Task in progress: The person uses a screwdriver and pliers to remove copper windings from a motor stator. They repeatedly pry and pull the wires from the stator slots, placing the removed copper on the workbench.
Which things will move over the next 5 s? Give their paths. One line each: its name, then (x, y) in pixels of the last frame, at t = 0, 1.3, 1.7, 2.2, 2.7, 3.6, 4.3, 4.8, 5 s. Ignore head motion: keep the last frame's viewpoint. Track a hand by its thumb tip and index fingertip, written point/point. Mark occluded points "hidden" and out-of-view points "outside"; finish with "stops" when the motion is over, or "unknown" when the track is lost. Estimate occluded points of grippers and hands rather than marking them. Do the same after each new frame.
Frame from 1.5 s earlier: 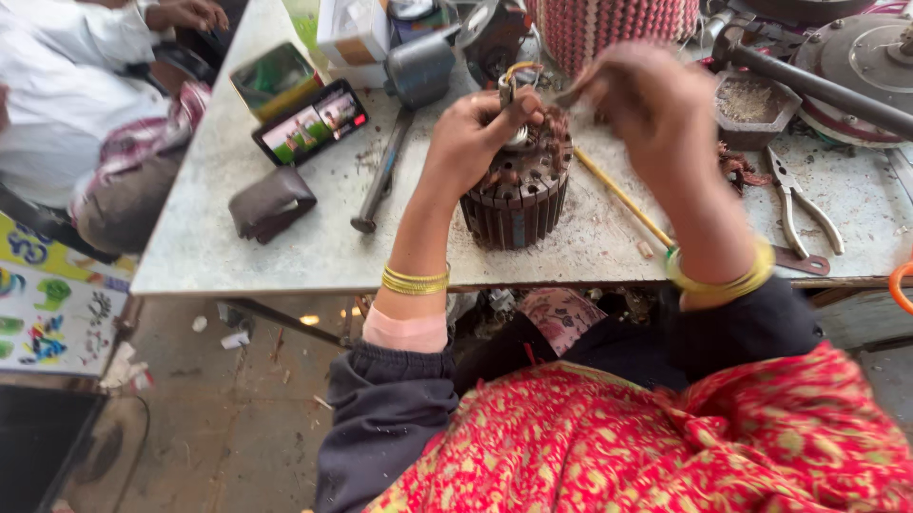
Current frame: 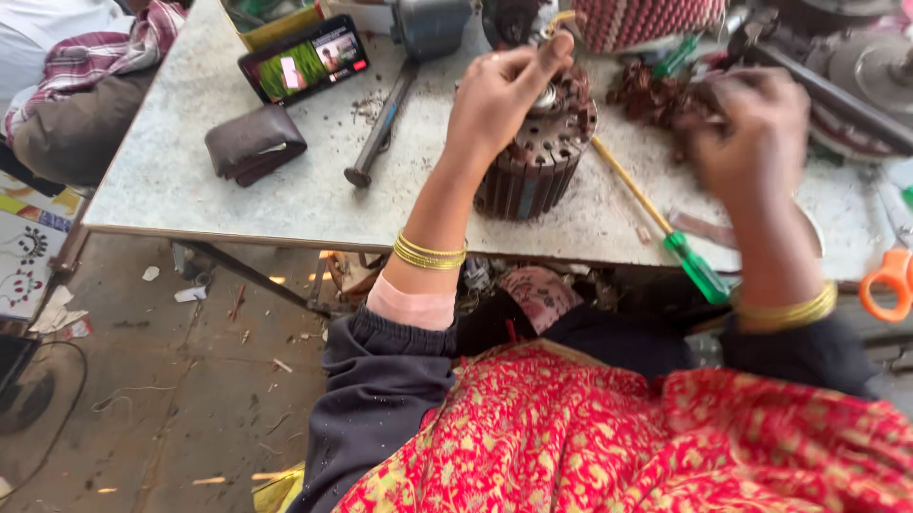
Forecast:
left hand: (564, 43)/(546, 77) (578, 84)/(570, 52) (573, 63)/(554, 63) (567, 63)/(574, 55) (576, 60)/(568, 67) (561, 51)/(550, 47) (556, 53)/(537, 45) (557, 52)/(541, 44) (559, 61)/(543, 49)
right hand: (680, 118)/(695, 84) (576, 122)/(579, 110) (649, 132)/(666, 100) (536, 149)/(538, 130) (547, 146)/(553, 128) (537, 156)/(538, 127) (578, 85)/(575, 87) (679, 99)/(693, 78) (588, 138)/(588, 104)

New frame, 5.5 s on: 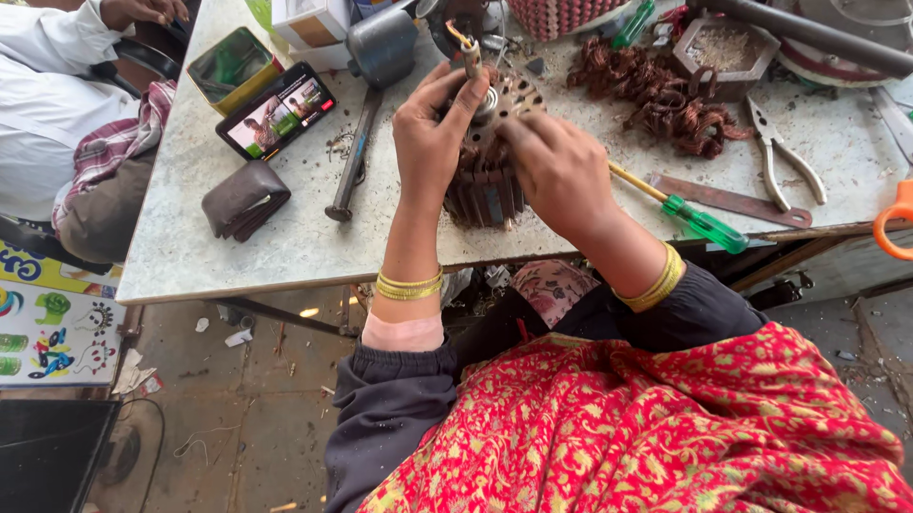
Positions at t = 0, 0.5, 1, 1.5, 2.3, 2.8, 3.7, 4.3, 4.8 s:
slotted motor stator with shaft: (491, 157) (486, 166) (491, 163) (482, 166) (478, 169) (476, 167) (485, 162) (470, 166) (470, 166)
left hand: (482, 87)/(478, 73) (481, 90)/(475, 73) (482, 93)/(476, 79) (447, 90)/(471, 85) (450, 85)/(469, 90) (447, 83)/(461, 86) (470, 93)/(462, 89) (467, 81)/(481, 89) (466, 76)/(480, 91)
right hand: (514, 148)/(507, 121) (504, 148)/(497, 126) (590, 54)/(590, 54) (499, 167)/(488, 145) (481, 156)/(485, 142) (477, 151)/(478, 134) (663, 71)/(682, 63) (472, 161)/(460, 144) (479, 147)/(467, 137)

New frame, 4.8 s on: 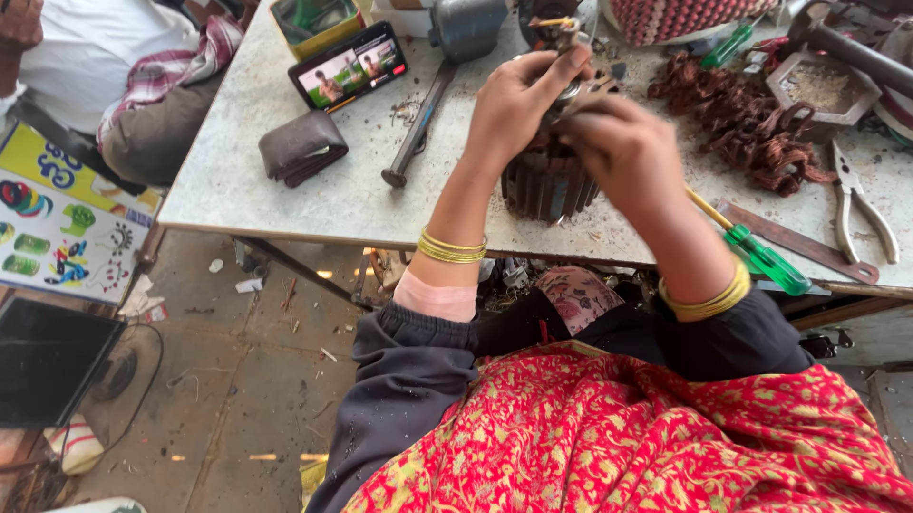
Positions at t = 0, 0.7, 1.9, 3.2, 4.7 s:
left hand: (579, 56)/(580, 76) (569, 59)/(579, 68) (579, 72)/(576, 71) (580, 80)/(570, 66) (591, 68)/(565, 81)
right hand: (570, 134)/(562, 121) (580, 121)/(583, 104) (581, 130)/(582, 119) (591, 136)/(590, 116) (576, 155)/(580, 116)

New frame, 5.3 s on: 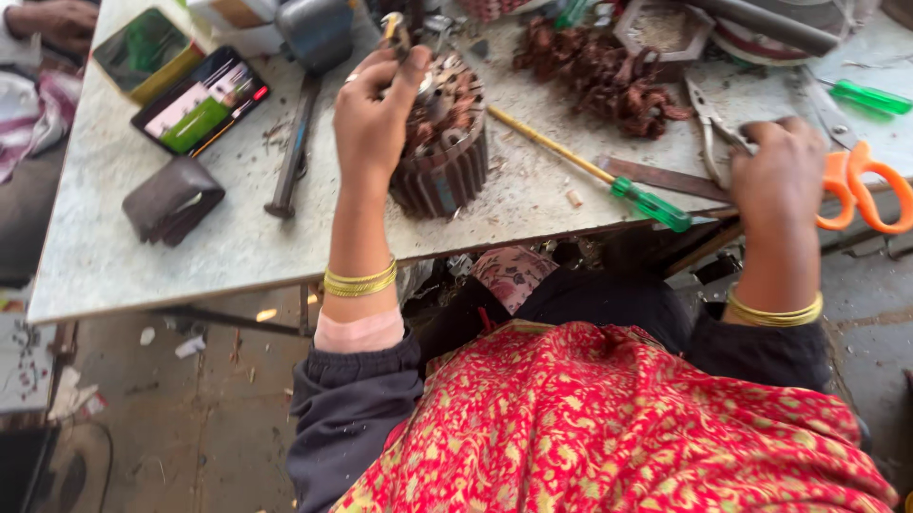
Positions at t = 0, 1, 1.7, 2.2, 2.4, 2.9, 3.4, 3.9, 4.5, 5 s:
slotted motor stator with shaft: (435, 144) (423, 147) (426, 141) (424, 145) (423, 148) (416, 154) (412, 156) (418, 156) (422, 152) (425, 147)
long-nose metal pliers: (718, 130) (710, 65) (536, 124) (497, 120) (491, 122) (469, 127) (468, 125) (485, 129) (485, 126) (496, 119)
left hand: (420, 61)/(413, 83) (409, 78)/(403, 112) (410, 78)/(420, 92) (412, 79)/(412, 101) (411, 79)/(412, 101) (408, 88)/(413, 100) (410, 87)/(417, 85) (415, 89)/(420, 95) (430, 74)/(405, 49) (421, 66)/(418, 81)
right hand: (734, 151)/(739, 132) (713, 106)/(715, 93) (563, 119)/(537, 101) (529, 113)/(501, 88) (514, 150)/(500, 88) (522, 140)/(496, 100) (520, 128)/(512, 108) (521, 148)/(527, 128) (523, 133)/(534, 125) (505, 140)/(507, 158)

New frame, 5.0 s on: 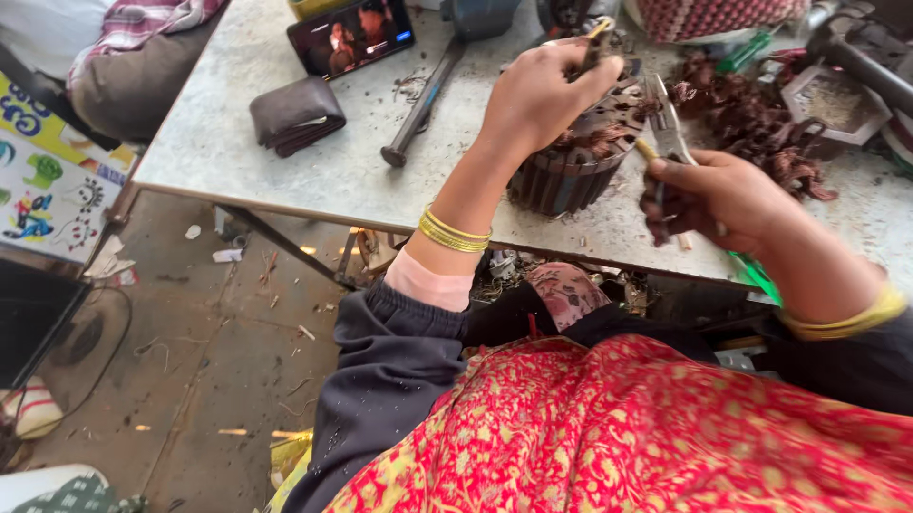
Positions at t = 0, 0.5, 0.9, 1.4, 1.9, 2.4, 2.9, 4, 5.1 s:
long-nose metal pliers: (672, 143) (725, 133) (738, 127) (713, 133) (681, 164) (649, 152) (652, 153) (718, 122) (678, 177)
left hand: (612, 65)/(589, 79) (607, 69)/(583, 88) (610, 70)/(583, 87) (606, 72)/(582, 93) (604, 69)/(577, 91) (606, 67)/(583, 81) (608, 67)/(586, 84) (606, 66)/(585, 83) (594, 58)/(573, 80)
right hand: (656, 165)/(648, 184) (719, 119)/(697, 128) (749, 118)/(721, 99) (686, 154)/(679, 124) (675, 202)/(724, 124) (661, 179)/(678, 149) (647, 171)/(674, 170) (735, 120)/(704, 112) (680, 211)/(710, 144)

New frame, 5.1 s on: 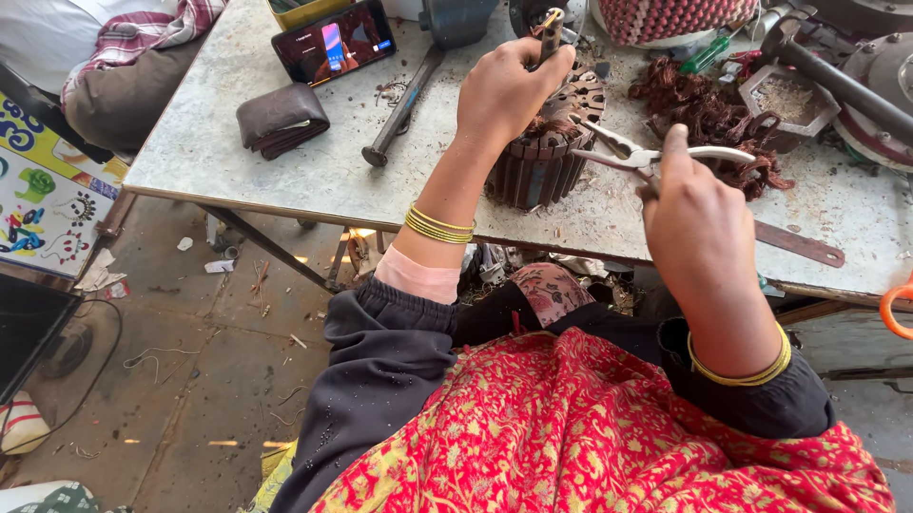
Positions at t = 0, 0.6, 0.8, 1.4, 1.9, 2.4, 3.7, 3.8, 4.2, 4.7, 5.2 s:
long-nose metal pliers: (652, 160) (628, 137) (622, 138) (621, 149) (590, 217) (567, 204) (564, 185) (566, 185) (555, 169) (556, 175) (561, 174)
right hand: (656, 192)/(680, 127) (642, 164)/(663, 106) (642, 169)/(650, 116) (642, 172)/(647, 154) (609, 224)/(577, 209) (591, 207)/(554, 208) (589, 158)/(539, 160) (586, 158)/(541, 168) (550, 173)/(539, 195) (545, 191)/(571, 193) (564, 196)/(560, 208)

